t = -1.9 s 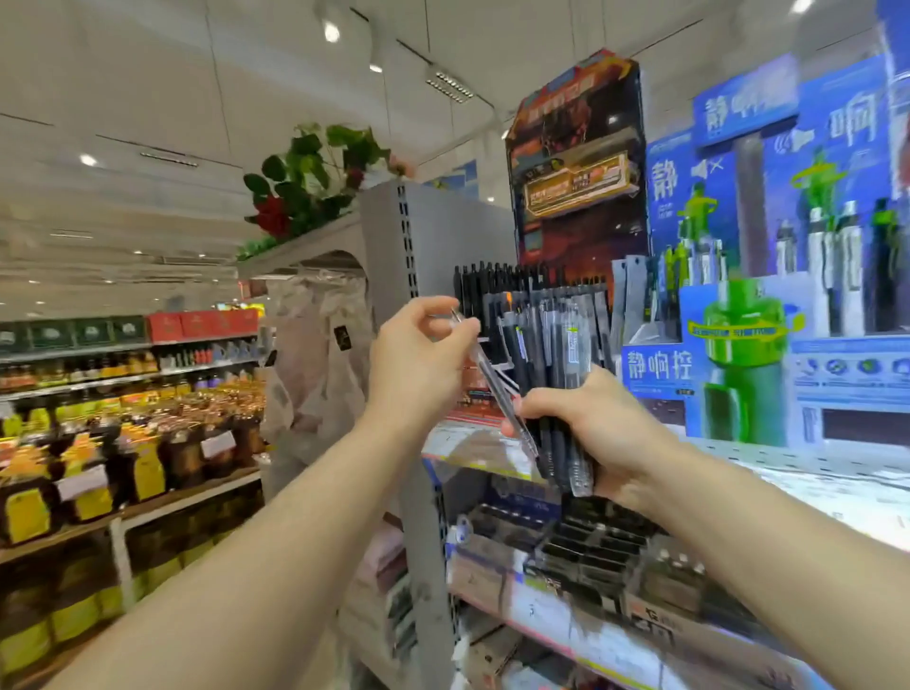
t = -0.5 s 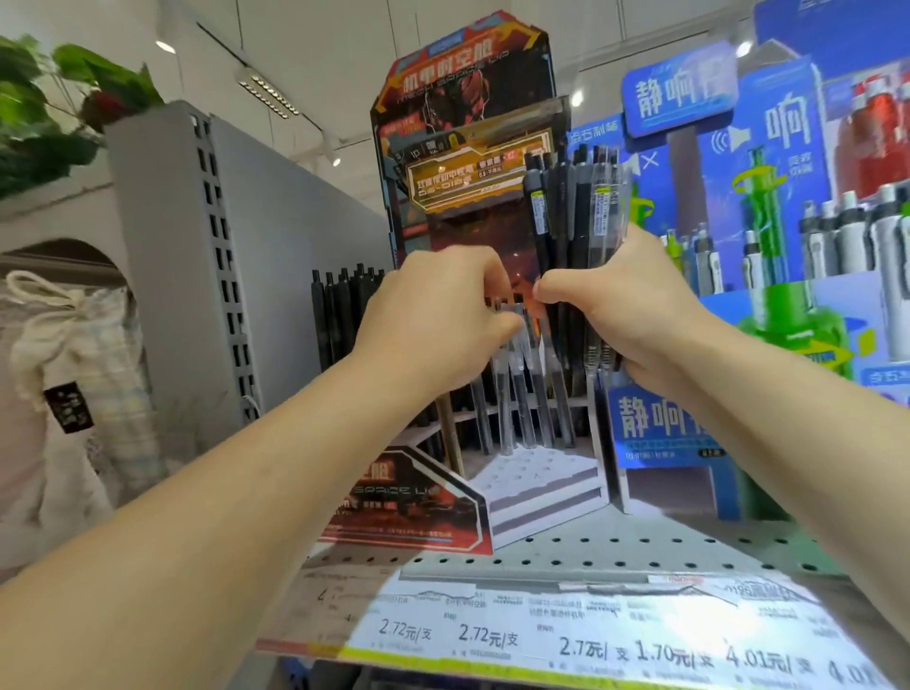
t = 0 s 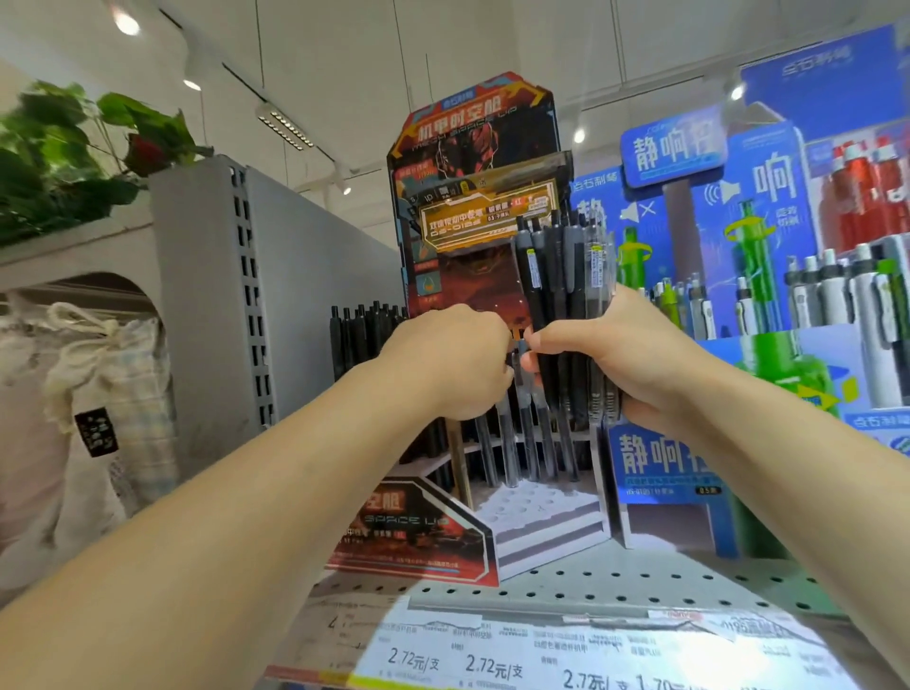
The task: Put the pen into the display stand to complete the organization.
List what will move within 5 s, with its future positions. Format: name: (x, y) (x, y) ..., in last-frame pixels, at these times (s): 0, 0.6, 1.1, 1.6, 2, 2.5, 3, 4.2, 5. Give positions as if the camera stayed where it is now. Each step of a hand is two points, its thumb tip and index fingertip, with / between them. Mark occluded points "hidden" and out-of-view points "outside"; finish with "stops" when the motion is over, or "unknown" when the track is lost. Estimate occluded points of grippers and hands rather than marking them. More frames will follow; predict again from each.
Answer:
bunch of black and clear pens: (572, 313) (561, 331) (575, 320) (570, 325) (577, 324) (594, 315) (594, 314) (601, 316) (587, 322)
clear gel pen: (525, 413) (467, 428) (467, 428) (467, 428) (467, 428) (484, 425) (481, 381) (523, 417) (521, 416)
black pen with grey clip: hidden (523, 333) (377, 281) (394, 384) (415, 402) hidden hidden hidden hidden
left hand: (506, 356)/(495, 353) (502, 263)/(498, 219) (332, 216)/(311, 178) (389, 319)/(369, 288) (413, 342)/(419, 328) (492, 342)/(485, 354) (459, 280)/(472, 292) (521, 326)/(519, 334) (508, 266)/(535, 250)
right hand: (524, 347)/(532, 328) (519, 372)/(503, 341) (518, 345)/(525, 342) (519, 357)/(521, 356) (526, 352)/(525, 352) (537, 340)/(536, 335) (537, 338)/(537, 332) (545, 347)/(543, 340) (536, 349)/(529, 340)

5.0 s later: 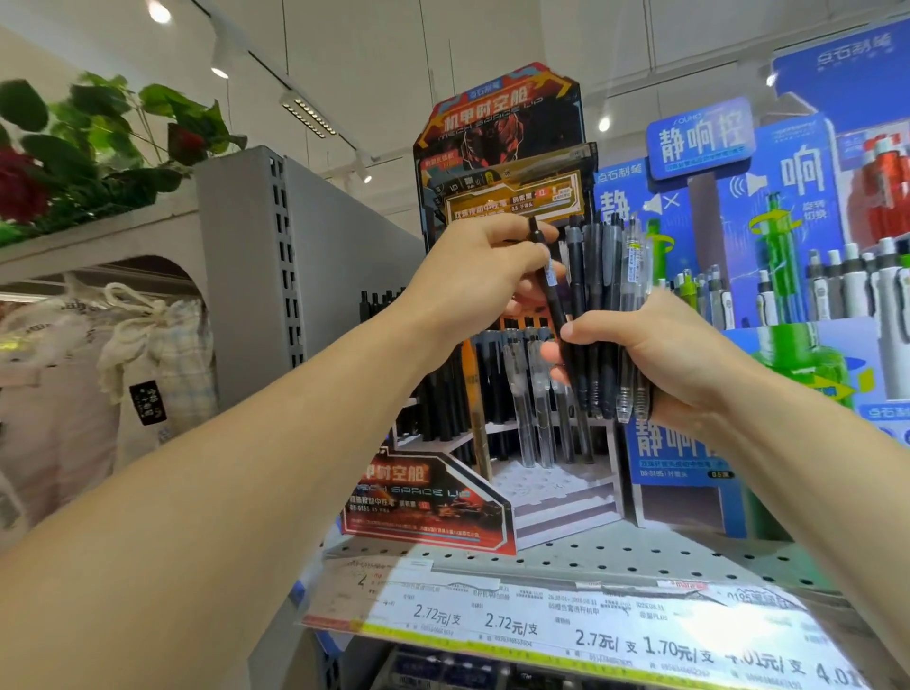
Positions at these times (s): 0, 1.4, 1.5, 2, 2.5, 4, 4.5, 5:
bunch of black and clear pens: (609, 310) (555, 364) (556, 355) (552, 363) (553, 369) (602, 314) (562, 360) (557, 358)
black gel pen: (560, 316) (349, 334) (354, 330) (384, 348) hidden hidden hidden hidden
black pen with grey clip: hidden hidden hidden hidden (519, 368) (377, 345) (410, 390) (410, 380)
left hand: (534, 254)/(560, 239) (344, 282)/(317, 240) (353, 279)/(330, 240) (386, 333)/(388, 279) (450, 305)/(450, 274) (345, 284)/(343, 263) (416, 364)/(417, 317) (419, 368)/(414, 315)
right hand: (559, 335)/(551, 326) (505, 392)/(508, 393) (506, 388)/(509, 389) (505, 395)/(503, 394) (497, 398)/(502, 393) (537, 326)/(558, 332) (504, 373)/(523, 370) (504, 377)/(513, 377)

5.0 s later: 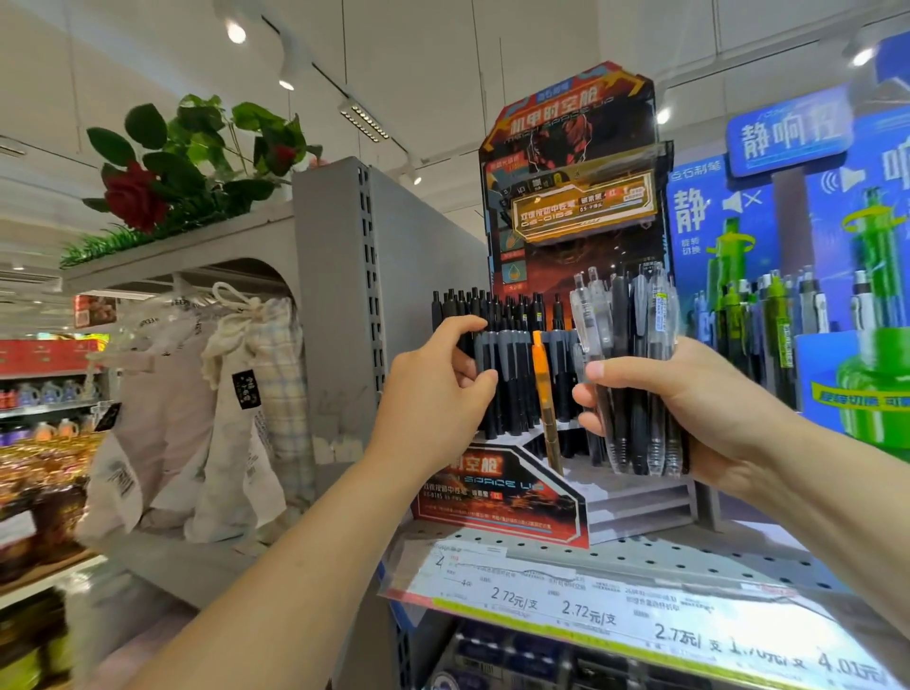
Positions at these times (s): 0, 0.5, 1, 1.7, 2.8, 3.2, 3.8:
bunch of black and clear pens: (633, 359) (659, 341) (729, 285) (761, 257) (701, 309) (702, 301) (775, 253)
clear gel pen: (596, 363) (612, 360) (617, 355) (650, 396) hidden hidden hidden
clear gel pen: hidden hidden (678, 253) (718, 222) (656, 321) (633, 312) (655, 378)
left hand: (490, 366)/(486, 315) (606, 278)/(608, 244) (612, 285)/(605, 246) (638, 342)/(621, 329) (648, 259)/(638, 213) (636, 264)/(602, 202) (667, 327)/(654, 279)
right hand: (579, 376)/(586, 376) (597, 355)/(590, 339) (653, 290)/(669, 278) (686, 267)/(695, 277) (637, 328)/(635, 288) (643, 316)/(643, 284) (692, 259)/(709, 257)

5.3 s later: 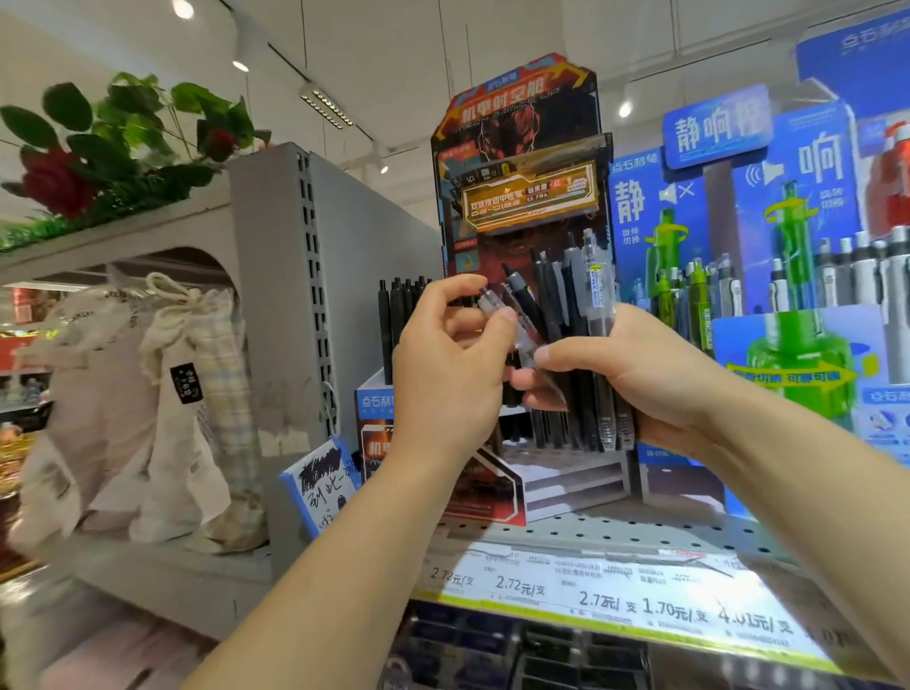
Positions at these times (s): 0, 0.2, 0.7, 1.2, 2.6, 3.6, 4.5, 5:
bunch of black and clear pens: (579, 334) (637, 279) (675, 255) (658, 267) (580, 341) (557, 365) (574, 355) (570, 360)
clear gel pen: (523, 349) (512, 341) (582, 382) (590, 390) hidden hidden hidden hidden
black pen with grey clip: (529, 313) (589, 248) (627, 219) (582, 243) (448, 360) hidden hidden hidden
black gel pen: hidden hidden hidden hidden (551, 342) (497, 357) (348, 320) (378, 337)
left hand: (505, 306)/(492, 279) (476, 291)/(461, 261) (582, 328)/(571, 292) (586, 349)/(580, 307) (463, 322)/(455, 283) (474, 304)/(474, 296) (328, 259)/(320, 230) (382, 312)/(380, 273)
right hand: (528, 359)/(508, 347) (568, 305)/(582, 300) (607, 275)/(619, 280) (592, 278)/(601, 258) (521, 351)/(519, 335) (493, 380)/(499, 362) (513, 366)/(515, 348) (509, 371)/(509, 351)

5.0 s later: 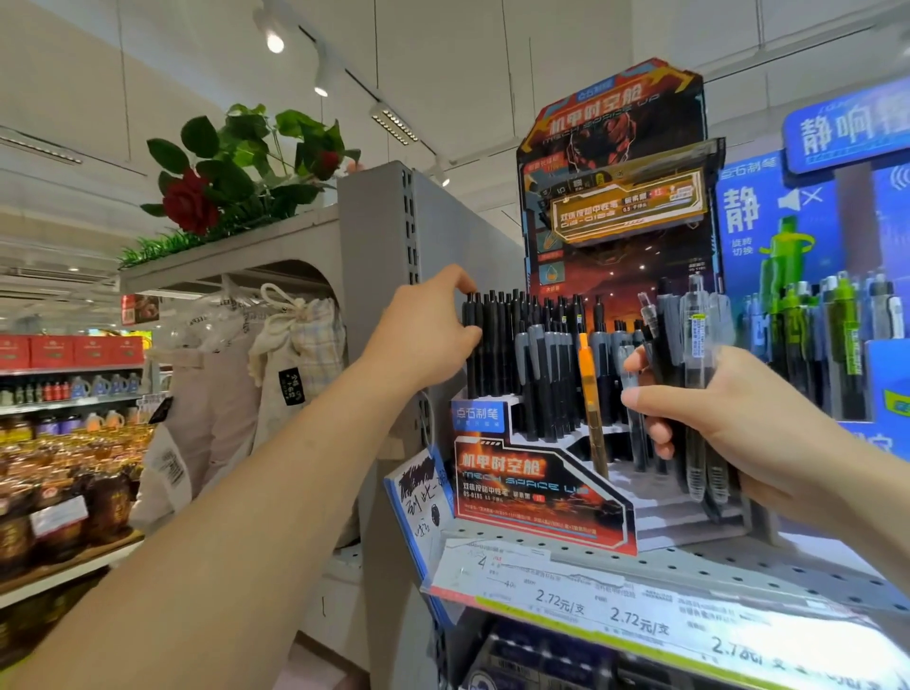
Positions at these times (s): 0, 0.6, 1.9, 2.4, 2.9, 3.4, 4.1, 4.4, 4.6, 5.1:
bunch of black and clear pens: (690, 381) (698, 369) (681, 396) (678, 390) (697, 378) (695, 381) (739, 328) (741, 329) (718, 343) (751, 324)
black gel pen: hidden hidden (465, 326) (496, 332) hidden hidden hidden hidden hidden hidden
black pen with grey clip: hidden hidden (631, 370) (634, 369) (657, 356) (641, 372) (626, 373) (626, 364) (493, 275) (501, 286)
left hand: (477, 324)/(475, 285) (568, 319)/(555, 284) (467, 304)/(458, 248) (506, 292)/(491, 247) (494, 299)/(498, 255) (648, 349)/(640, 368) (633, 310)/(614, 280) (642, 293)/(623, 272) (469, 204)/(451, 186) (470, 223)/(450, 204)
right hand: (618, 390)/(617, 368) (625, 379)/(626, 357) (627, 409)/(582, 369) (617, 422)/(588, 371) (630, 384)/(614, 373) (618, 396)/(614, 386) (678, 317)/(667, 298) (682, 317)/(670, 295) (659, 324)/(638, 298) (686, 298)/(674, 268)

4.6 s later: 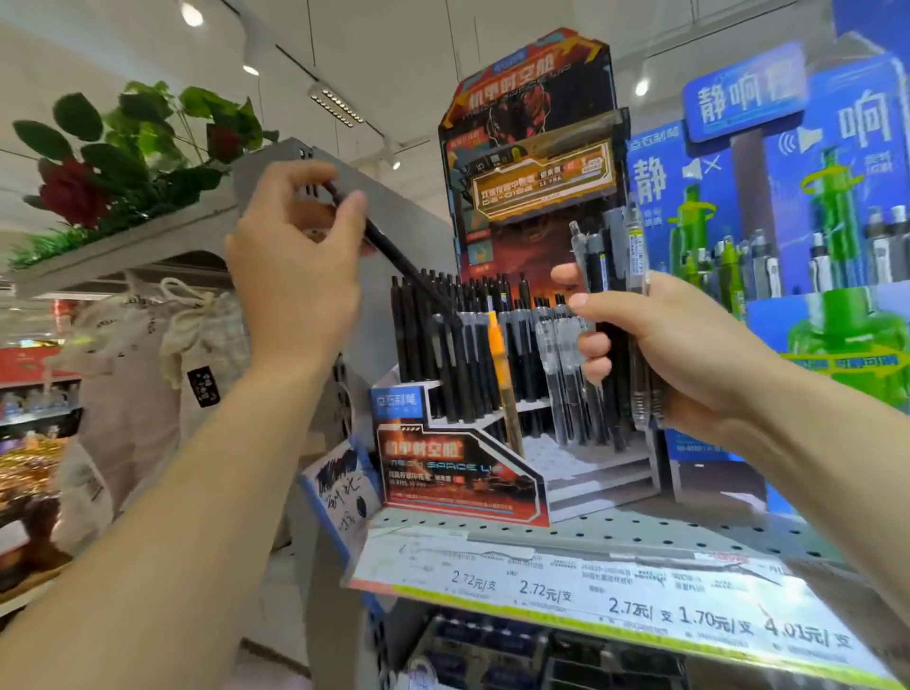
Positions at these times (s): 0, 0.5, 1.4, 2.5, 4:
bunch of black and clear pens: (619, 313) (647, 293) (634, 299) (628, 312) (617, 315)
black pen with grey clip: (394, 256) (399, 268) (543, 367) hidden hidden
black gel pen: hidden hidden hidden (612, 305) (576, 314)
left hand: (358, 182)/(337, 163) (359, 202)/(334, 182) (541, 294)/(523, 288) (545, 309)/(534, 316) (562, 248)/(549, 249)
right hand: (563, 298)/(544, 273) (586, 270)/(576, 241) (576, 282)/(569, 252) (575, 303)/(560, 266) (551, 306)/(543, 300)

